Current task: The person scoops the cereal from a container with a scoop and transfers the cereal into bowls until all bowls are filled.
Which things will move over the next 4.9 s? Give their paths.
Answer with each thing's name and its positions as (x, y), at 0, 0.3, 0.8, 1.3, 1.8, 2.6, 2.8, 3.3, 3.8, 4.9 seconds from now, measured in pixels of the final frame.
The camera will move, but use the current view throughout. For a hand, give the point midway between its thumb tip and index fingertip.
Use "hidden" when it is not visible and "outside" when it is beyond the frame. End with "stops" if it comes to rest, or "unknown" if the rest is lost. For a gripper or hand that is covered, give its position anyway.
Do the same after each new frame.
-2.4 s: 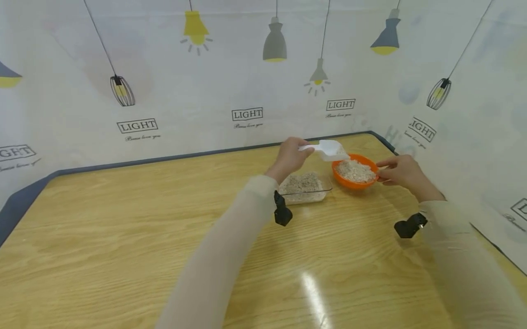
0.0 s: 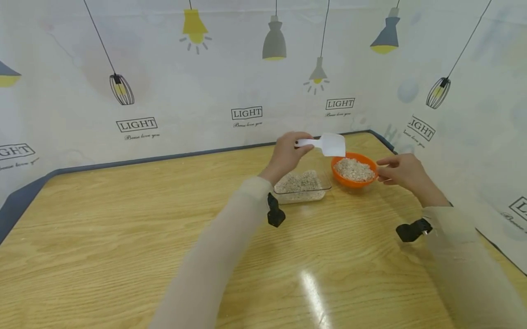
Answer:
white plastic scoop: (329, 144) (321, 147) (302, 154) (288, 162) (277, 160) (276, 161) (278, 165) (278, 169) (283, 176) (297, 179)
left hand: (312, 145) (301, 145) (283, 150) (272, 155) (264, 151) (273, 152) (276, 155) (277, 158) (277, 162) (285, 174)
right hand: (370, 165) (358, 165) (328, 173) (323, 177) stops

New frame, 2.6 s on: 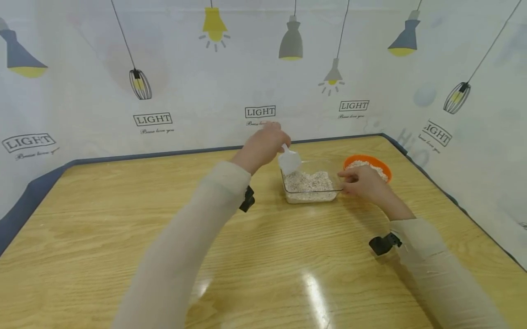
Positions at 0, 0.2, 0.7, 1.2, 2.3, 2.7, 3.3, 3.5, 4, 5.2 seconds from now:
white plastic scoop: (289, 161) (291, 164) (291, 168) (295, 176) (309, 179) (313, 180) (314, 180) (313, 179) (310, 177) (315, 155)
left hand: (286, 151) (290, 154) (290, 157) (290, 162) (297, 174) (301, 177) (300, 176) (299, 175) (294, 173) (295, 153)
right hand: (335, 179) (335, 179) (337, 179) (337, 179) (336, 179) (338, 179) (338, 179) (339, 179) (340, 179) (368, 165)

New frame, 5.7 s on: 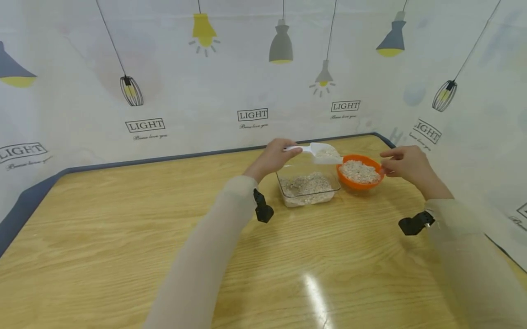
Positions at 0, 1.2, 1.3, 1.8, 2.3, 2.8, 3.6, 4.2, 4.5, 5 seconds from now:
white plastic scoop: (323, 153) (339, 154) (340, 154) (342, 156) (342, 155) (343, 154) (354, 157) (353, 151) (348, 147) (330, 148)
left hand: (301, 150) (321, 153) (323, 153) (327, 154) (329, 152) (329, 150) (341, 152) (339, 147) (332, 145) (310, 146)

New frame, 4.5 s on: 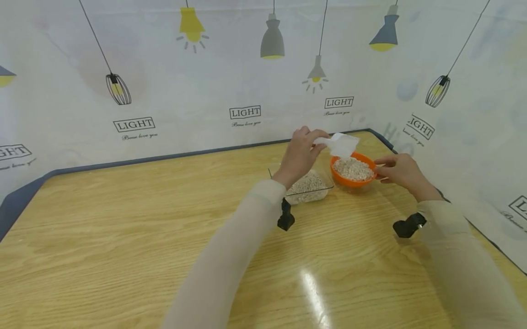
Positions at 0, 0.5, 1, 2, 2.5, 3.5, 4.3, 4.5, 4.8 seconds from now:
white plastic scoop: (341, 144) (323, 145) (300, 156) (283, 171) (295, 173) (302, 178) stops
left hand: (325, 143) (303, 144) (282, 152) (272, 162) (281, 166) (288, 175) (286, 173) stops
right hand: (369, 166) (369, 166) (340, 167) (324, 177) stops

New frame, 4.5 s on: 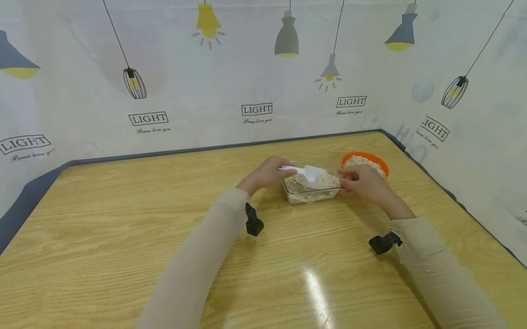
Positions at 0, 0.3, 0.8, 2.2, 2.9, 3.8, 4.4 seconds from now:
white plastic scoop: (311, 175) (311, 174) (310, 169) (335, 152) (341, 149) (344, 152) (345, 153)
left hand: (296, 170) (293, 168) (292, 166) (315, 150) (322, 149) (330, 150) (333, 148)
right hand: (336, 175) (336, 176) (341, 177) (381, 162) (380, 166) stops

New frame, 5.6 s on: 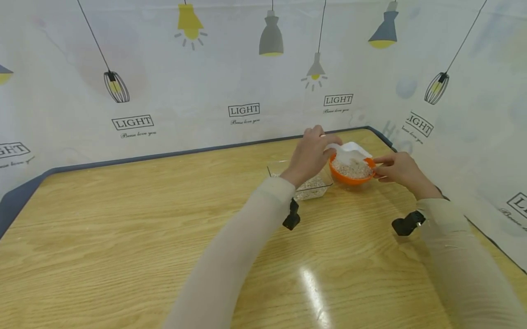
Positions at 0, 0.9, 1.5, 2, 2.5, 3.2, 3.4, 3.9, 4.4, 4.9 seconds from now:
white plastic scoop: (349, 154) (322, 140) (298, 157) (287, 166) (297, 167) (300, 175) (301, 176) (301, 177) (302, 172) (299, 167)
left hand: (337, 148) (305, 141) (281, 152) (276, 159) (286, 158) (286, 165) (287, 169) (288, 172) (283, 169) (280, 163)
right hand: (367, 165) (368, 165) (337, 167) (325, 175) (324, 175) (325, 175) (324, 175) (323, 175) (324, 175) (329, 174)

